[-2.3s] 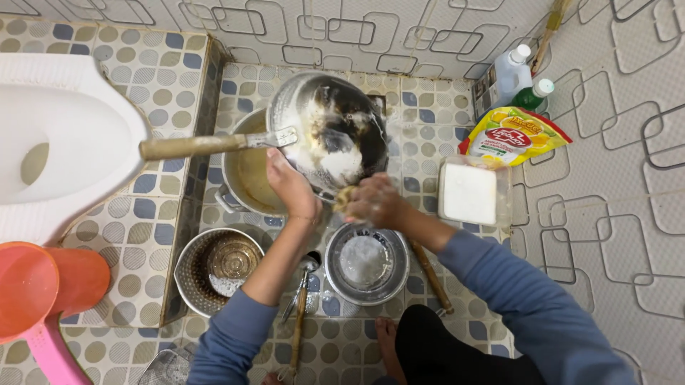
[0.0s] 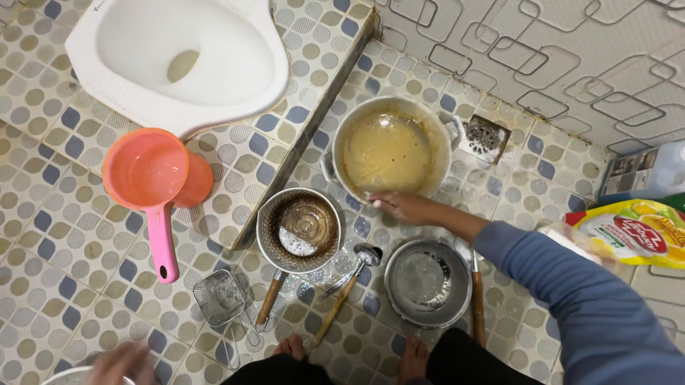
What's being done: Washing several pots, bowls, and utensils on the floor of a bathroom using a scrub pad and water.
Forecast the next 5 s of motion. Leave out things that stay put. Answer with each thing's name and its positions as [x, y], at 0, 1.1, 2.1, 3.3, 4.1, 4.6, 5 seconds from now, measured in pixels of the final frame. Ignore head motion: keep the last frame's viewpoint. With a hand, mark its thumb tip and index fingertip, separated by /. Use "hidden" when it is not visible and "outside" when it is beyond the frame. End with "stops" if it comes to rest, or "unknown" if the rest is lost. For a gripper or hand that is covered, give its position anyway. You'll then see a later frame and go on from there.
large two-handled aluminium pot: [391, 151] [398, 138] [398, 134] [400, 129] [401, 132] [398, 133] [402, 129]
left hand: [204, 343]/[199, 322] [335, 159]/[332, 146] [335, 159]/[332, 148] [339, 156]/[337, 146] [339, 158]/[338, 149] [341, 153]/[336, 144] [339, 152]/[335, 142]
right hand: [378, 205]/[369, 197] [356, 179]/[350, 163] [351, 136]/[365, 118] [364, 111]/[397, 97] [360, 138]/[380, 109] [408, 181]/[416, 161] [408, 194]/[399, 187]

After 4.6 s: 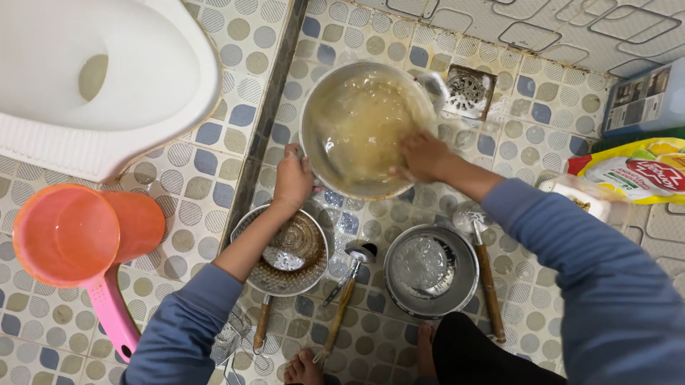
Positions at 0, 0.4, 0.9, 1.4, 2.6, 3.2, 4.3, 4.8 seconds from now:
round perforated metal drain cover: [467, 91] [467, 91] [467, 91] [467, 91] [467, 91] [467, 91] [454, 87] [454, 85]
right hand: [391, 168]/[397, 141] [393, 191]/[383, 180] [389, 223]/[373, 194] [342, 208]/[333, 171] [393, 125]/[387, 92] [468, 87]/[461, 92] [458, 107]/[470, 94] [458, 109]/[469, 92]

